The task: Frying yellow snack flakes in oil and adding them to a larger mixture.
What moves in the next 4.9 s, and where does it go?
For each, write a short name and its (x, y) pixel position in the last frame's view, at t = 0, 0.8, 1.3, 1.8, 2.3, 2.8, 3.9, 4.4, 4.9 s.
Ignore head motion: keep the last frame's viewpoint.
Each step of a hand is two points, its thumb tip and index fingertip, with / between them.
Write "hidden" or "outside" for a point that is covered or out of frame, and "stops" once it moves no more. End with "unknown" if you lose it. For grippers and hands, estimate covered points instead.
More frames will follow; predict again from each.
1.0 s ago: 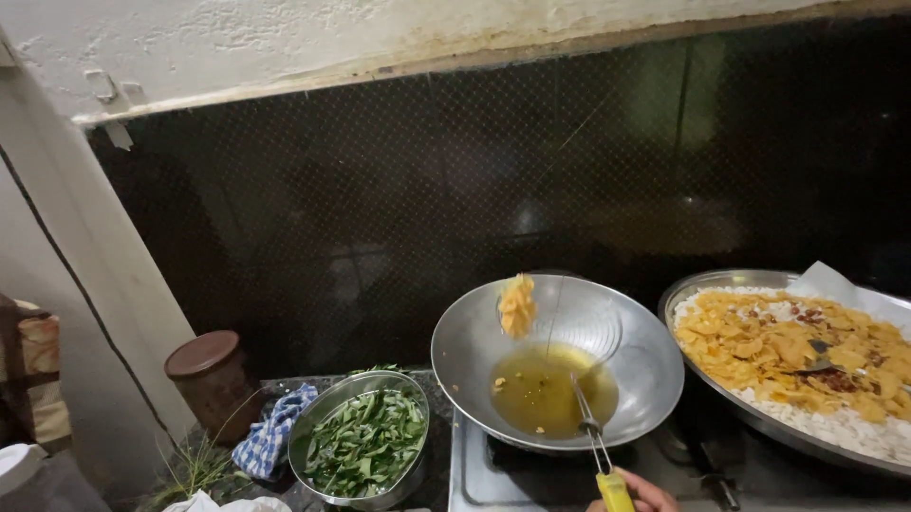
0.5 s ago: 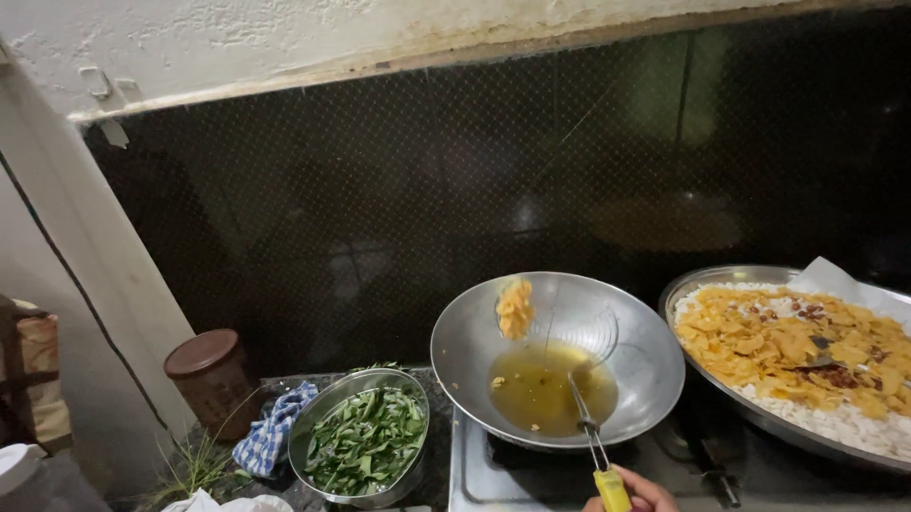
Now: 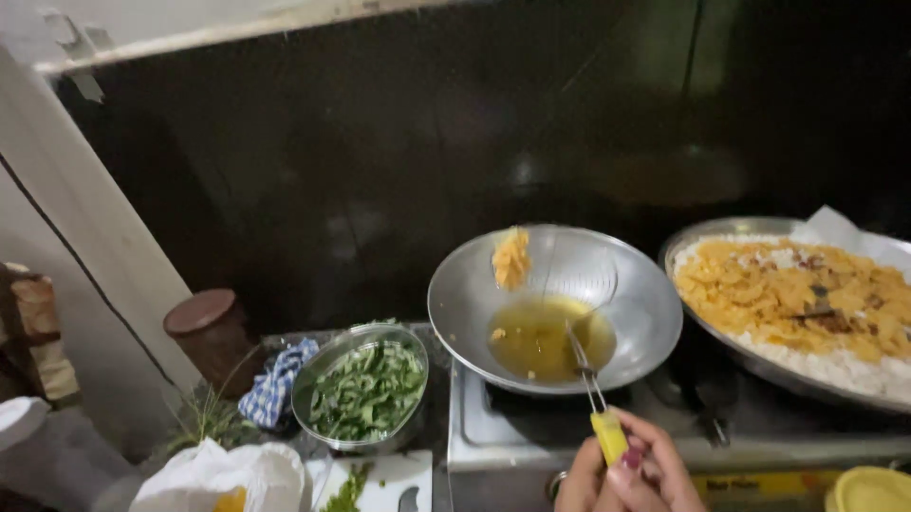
wire skimmer with yellow handle: (576, 347) (587, 335) (596, 352) (597, 349) (597, 363) (599, 340) (602, 340) (775, 275) (893, 296)
clump of fried yellow flakes: (511, 259) (517, 239) (519, 254) (521, 246) (523, 274) (524, 241) (534, 254) (703, 184) (821, 269)
right hand: (623, 464)/(620, 418) (636, 471)/(621, 412) (652, 480)/(627, 421) (657, 487)/(633, 422) (659, 488)/(635, 428) (660, 480)/(634, 422) (665, 465)/(640, 411) (824, 372)/(800, 347) outside

